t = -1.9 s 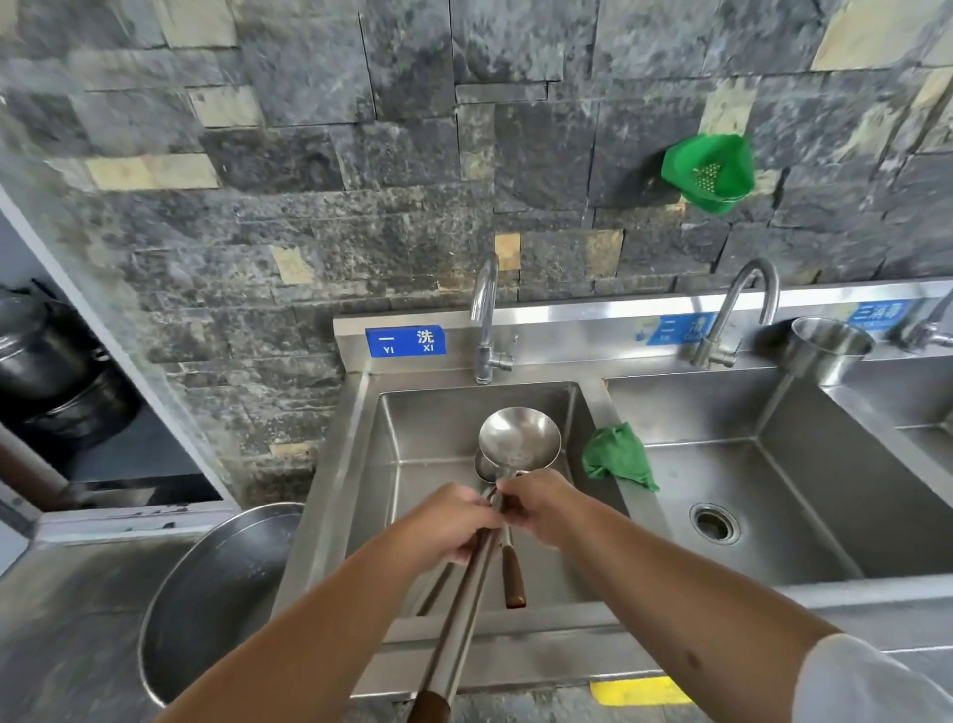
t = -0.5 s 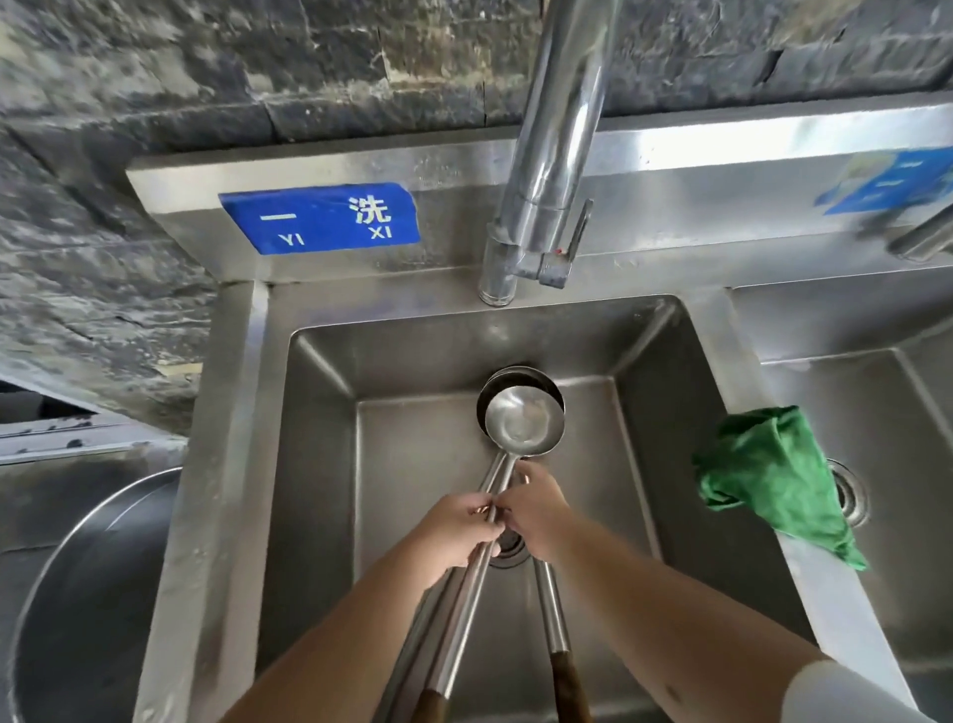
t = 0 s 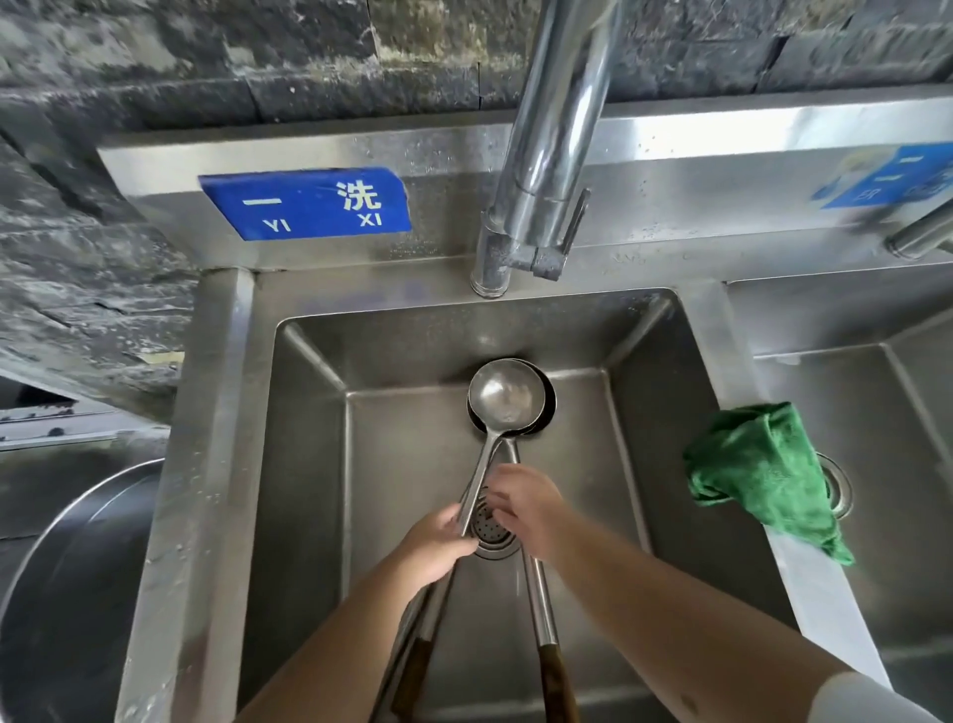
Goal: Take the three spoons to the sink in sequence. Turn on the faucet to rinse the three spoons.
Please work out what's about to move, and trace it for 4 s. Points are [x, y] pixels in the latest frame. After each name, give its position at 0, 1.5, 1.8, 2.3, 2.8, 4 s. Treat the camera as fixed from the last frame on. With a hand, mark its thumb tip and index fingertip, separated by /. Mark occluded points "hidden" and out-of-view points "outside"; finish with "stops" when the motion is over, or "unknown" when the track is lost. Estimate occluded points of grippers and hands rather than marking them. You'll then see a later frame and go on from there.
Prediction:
steel ladle with wooden handle: [465, 519] [490, 451] stops
chrome faucet lever: [570, 231] [581, 214] [588, 226] hidden hidden [578, 235]
left hand: [480, 552]/[479, 518] [509, 247]/[509, 227] [516, 233]/[514, 218] [513, 215]/[520, 209] [514, 216]/[521, 201] [485, 398]/[489, 398]
right hand: [488, 491]/[491, 477] [567, 222]/[570, 231] [578, 219]/[570, 236] [593, 219]/[580, 231] [597, 222]/[577, 232] [512, 384]/[512, 387]

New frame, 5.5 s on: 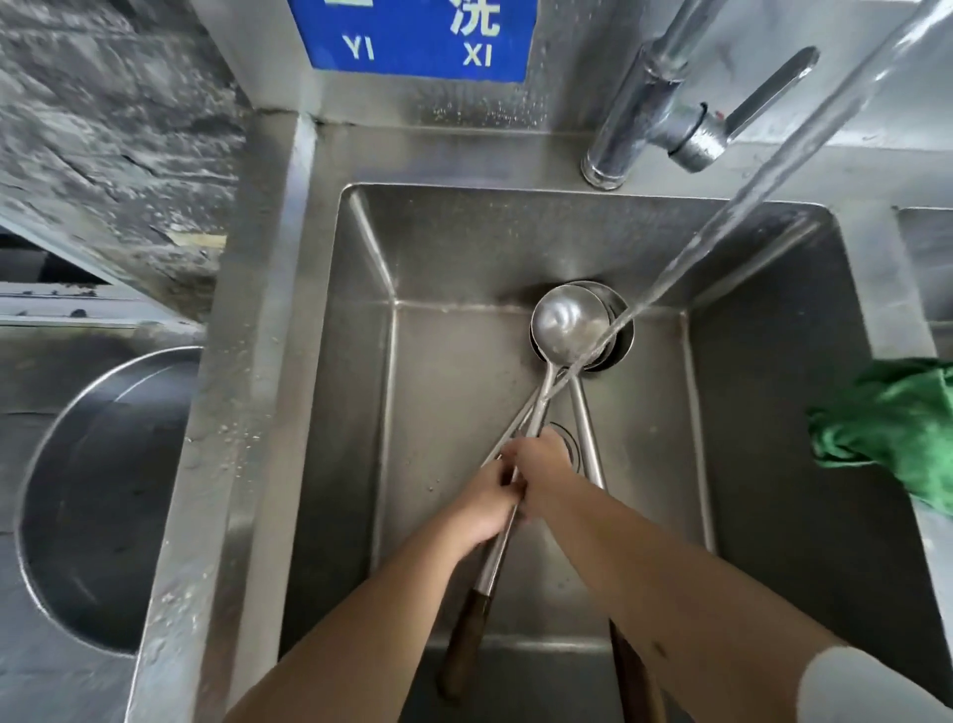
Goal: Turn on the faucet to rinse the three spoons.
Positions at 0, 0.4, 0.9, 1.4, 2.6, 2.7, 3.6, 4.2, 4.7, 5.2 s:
steel ladle with wooden handle: [520, 470] [566, 469] [666, 496] [662, 478] [681, 440] [688, 441] [724, 432] [765, 447] [725, 455] [755, 454]
left hand: [519, 486]/[536, 488] [583, 500]/[585, 515] [530, 384]/[508, 336] [597, 390]/[615, 368] [563, 313]/[536, 319] [562, 322]/[545, 318] [525, 228]/[609, 233] [601, 207]/[599, 267] [547, 232]/[578, 263] [754, 413]/[782, 425]
right hand: [506, 447]/[513, 440] [545, 402]/[531, 374] [622, 451]/[580, 393] [624, 415]/[605, 393] [616, 333]/[593, 358] [645, 295]/[603, 346] [617, 234]/[609, 295] [730, 266]/[666, 249] [715, 420]/[680, 426] [721, 399]/[711, 407]

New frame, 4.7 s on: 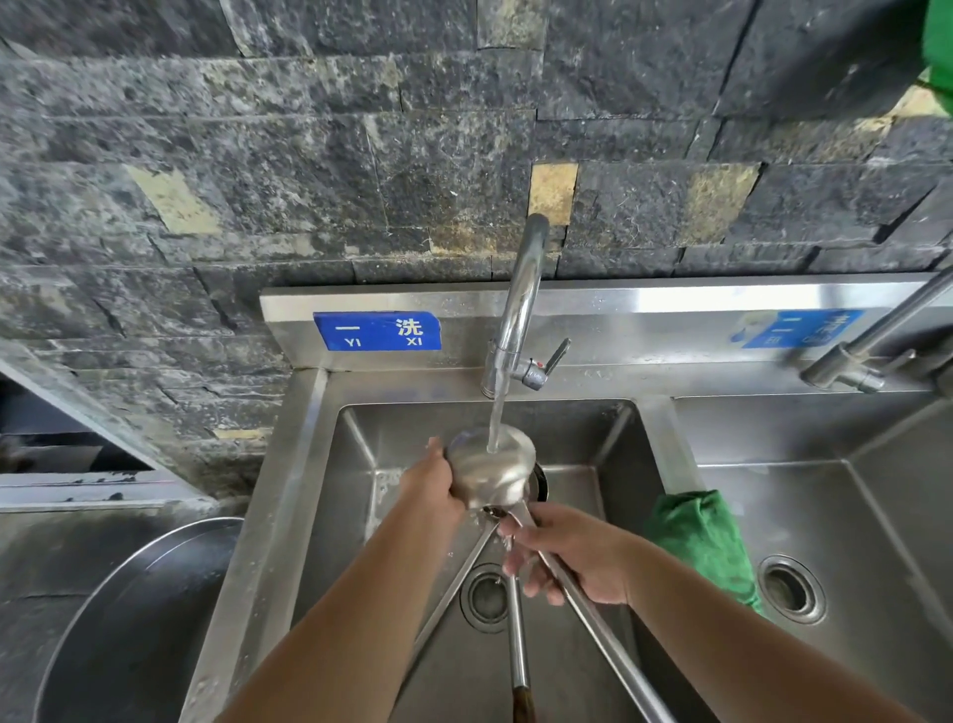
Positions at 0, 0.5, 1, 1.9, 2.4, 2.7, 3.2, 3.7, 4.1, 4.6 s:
steel ladle with wooden handle: [546, 558] [561, 554] [590, 590] [601, 570] stops
steel ladle with reddish wooden handle: [515, 619] [515, 619] [515, 619] [515, 619] [516, 592] [510, 587] [519, 578] [515, 567] [532, 563] [531, 545]
left hand: [442, 434]/[464, 448] [548, 528]/[567, 535] [601, 596]/[608, 583] [604, 625]/[594, 608] [513, 572]/[517, 559] [497, 552]/[497, 547] [458, 494]/[452, 494] [462, 535]/[457, 515] [483, 470]/[468, 470] [498, 462]/[471, 407]
right hand: [506, 529]/[500, 536] [530, 521]/[524, 526] [596, 581]/[583, 578] [638, 668]/[654, 615] [512, 602]/[511, 615] [505, 559]/[497, 573] [508, 578]/[508, 593] [486, 535]/[476, 539] [512, 533]/[489, 530] [509, 516]/[488, 516]

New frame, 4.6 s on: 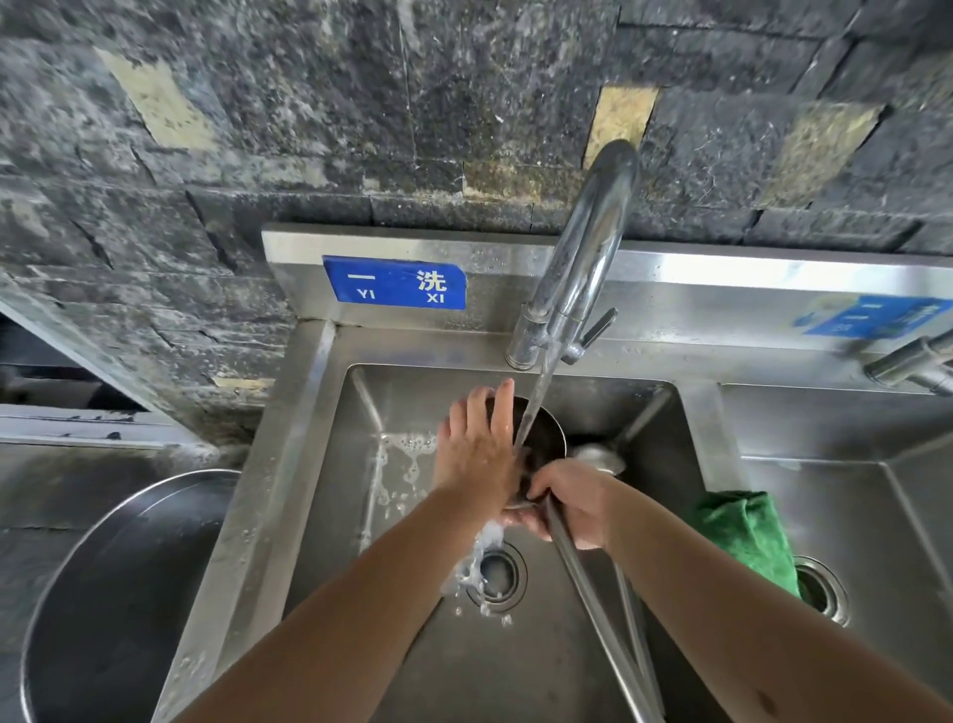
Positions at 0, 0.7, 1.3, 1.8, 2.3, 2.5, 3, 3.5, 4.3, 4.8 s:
steel ladle with reddish wooden handle: [564, 544] [534, 525] [558, 530] [553, 537] [547, 540] [554, 541] [623, 590] [638, 575] [638, 560] [638, 560]
left hand: [524, 443]/[498, 378] [455, 406]/[474, 416] [537, 410]/[548, 382] [497, 396]/[505, 424] [540, 514]/[534, 501] [564, 561]/[569, 553] [610, 534]/[619, 527] [637, 544]/[649, 557] [571, 576]/[569, 573] [444, 580]/[432, 576]
right hand: [533, 503]/[509, 501] [493, 435]/[495, 423] [540, 403]/[507, 417] [511, 431]/[502, 452] [536, 417]/[519, 423] [546, 432]/[535, 427] [624, 647]/[625, 658] [649, 601]/[646, 602] [588, 586]/[611, 534] [459, 567]/[460, 567]

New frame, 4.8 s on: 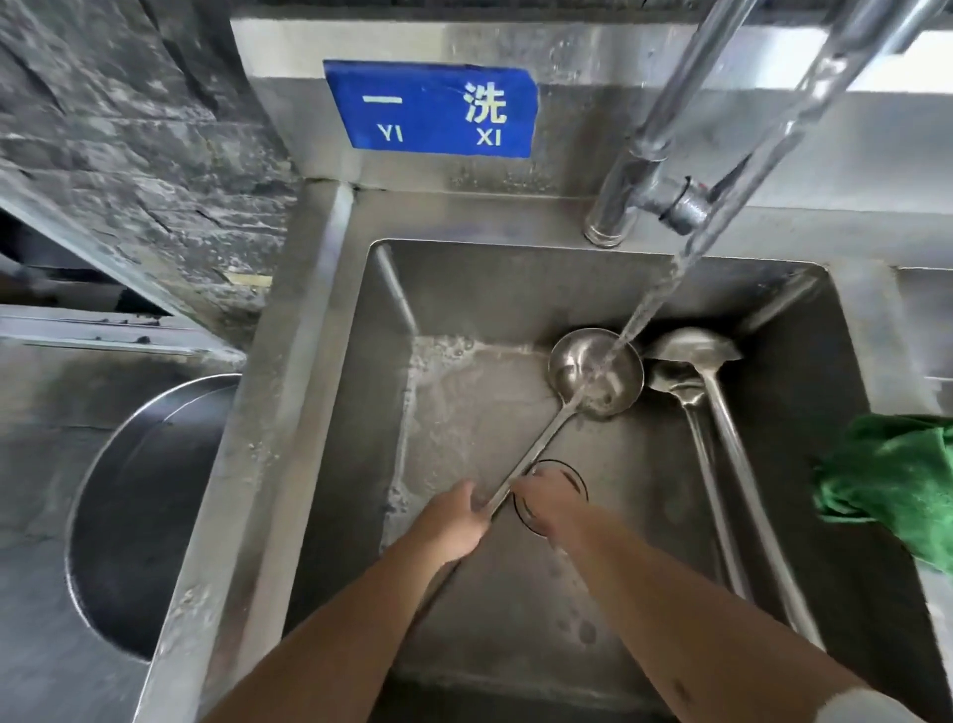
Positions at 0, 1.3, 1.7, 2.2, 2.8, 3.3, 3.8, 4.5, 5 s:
long all-steel ladle: [521, 467] [725, 591] [741, 582] [742, 582] [730, 594] [746, 563] [792, 611] [733, 644] [767, 687]
left hand: [495, 504]/[480, 497] [511, 452]/[512, 395] [538, 436]/[546, 421] [559, 354]/[551, 376] [590, 260]/[587, 289] [690, 303]/[664, 243] [721, 286]/[667, 263] [609, 430]/[599, 423] [707, 520]/[707, 523]
right hand: [512, 490]/[513, 490] [646, 532]/[638, 544] [621, 445]/[614, 490] [661, 456]/[640, 463] [665, 347]/[628, 390] [702, 270]/[629, 327] [620, 394]/[589, 381] [613, 418]/[600, 466] [645, 439]/[648, 427]

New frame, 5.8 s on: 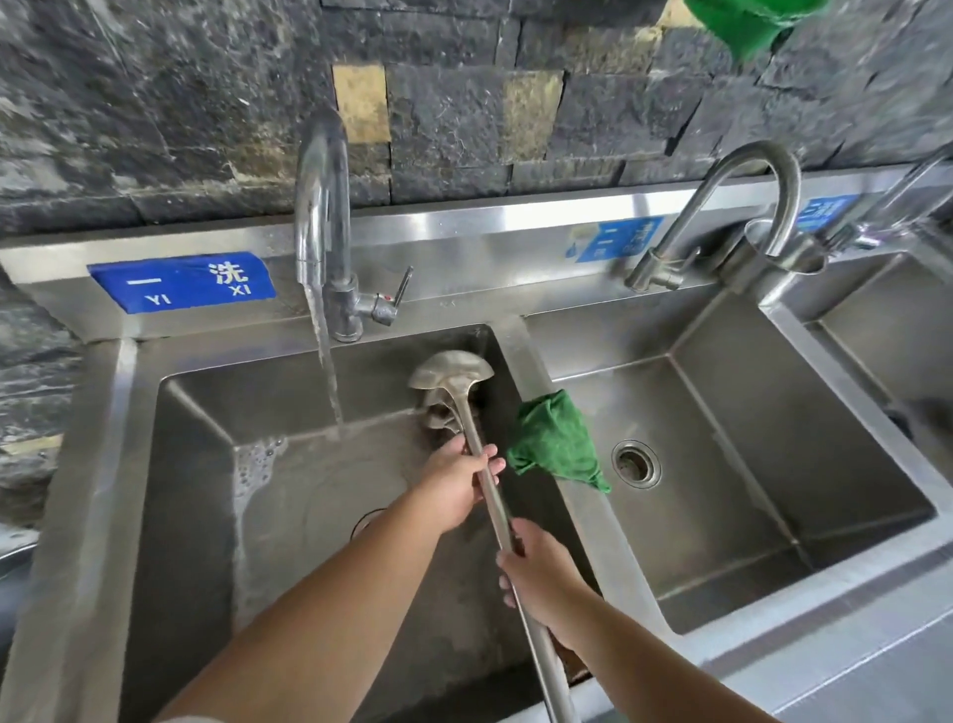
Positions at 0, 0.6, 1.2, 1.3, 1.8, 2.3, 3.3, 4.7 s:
long all-steel ladle: [493, 499] [415, 520] [393, 530] [392, 525] [393, 482] stops
left hand: [491, 459]/[488, 440] [431, 513]/[427, 473] [412, 509]/[412, 548] [408, 506]/[412, 536] [356, 413]/[337, 382] [362, 325]/[338, 269] [327, 324]/[323, 292] [350, 416]/[349, 378]
right hand: [502, 555]/[499, 532] [412, 533]/[403, 532] [382, 563]/[372, 539] [381, 554]/[371, 531] [381, 347]/[418, 314] [355, 298]/[407, 260] [363, 310]/[395, 253] [466, 408]/[478, 362]

